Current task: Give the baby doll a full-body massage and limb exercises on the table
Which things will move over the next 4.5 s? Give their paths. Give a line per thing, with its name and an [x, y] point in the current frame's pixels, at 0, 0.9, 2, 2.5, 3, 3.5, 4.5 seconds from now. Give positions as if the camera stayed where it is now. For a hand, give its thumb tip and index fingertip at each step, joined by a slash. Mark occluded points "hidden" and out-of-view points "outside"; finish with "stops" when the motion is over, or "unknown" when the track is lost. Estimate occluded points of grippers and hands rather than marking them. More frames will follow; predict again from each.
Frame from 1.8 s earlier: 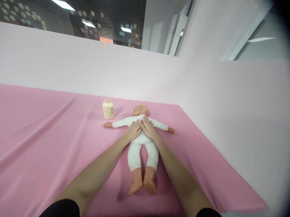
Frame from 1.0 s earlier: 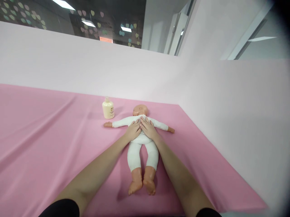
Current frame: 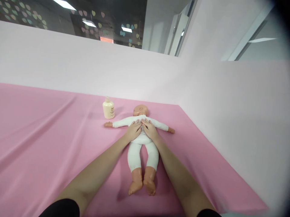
left hand: [140, 128]/[144, 123] [140, 128]/[144, 123] [140, 127]/[144, 123] [139, 128]/[143, 123] [140, 127]/[143, 122] [139, 126]/[139, 119] [133, 124]/[131, 119]
right hand: [143, 125]/[140, 120] [145, 124]/[142, 122] [145, 126]/[141, 127] [143, 128]/[141, 131] [139, 131]/[141, 138] [141, 128]/[139, 124] [152, 124]/[154, 120]

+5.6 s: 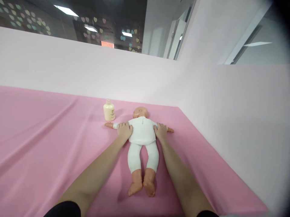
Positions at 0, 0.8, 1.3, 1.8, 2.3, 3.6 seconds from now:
left hand: [131, 126]/[127, 123] [135, 127]/[134, 121] [139, 130]/[141, 123] [133, 126]/[133, 120] [129, 125]/[129, 121] [136, 128]/[128, 128]
right hand: [156, 126]/[157, 123] [147, 127]/[148, 120] [136, 132]/[137, 123] [151, 126]/[152, 122] [153, 126]/[155, 122] [152, 126]/[154, 129]

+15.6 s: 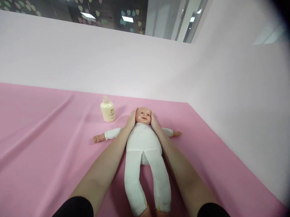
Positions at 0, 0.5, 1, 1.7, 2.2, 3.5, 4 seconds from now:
left hand: [136, 111]/[139, 107] [136, 111]/[140, 107] [136, 111]/[137, 107] [141, 114]/[139, 106] [140, 113]/[139, 107] [140, 114]/[138, 107] [136, 111]/[137, 107]

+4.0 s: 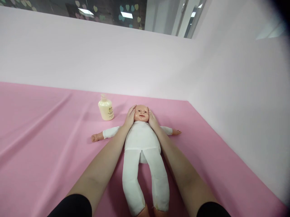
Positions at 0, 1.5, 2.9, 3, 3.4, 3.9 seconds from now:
left hand: [135, 109]/[137, 106] [140, 113]/[137, 105] [134, 109]/[136, 106] stops
right hand: [149, 110]/[147, 107] [143, 113]/[147, 107] [148, 110]/[145, 107] stops

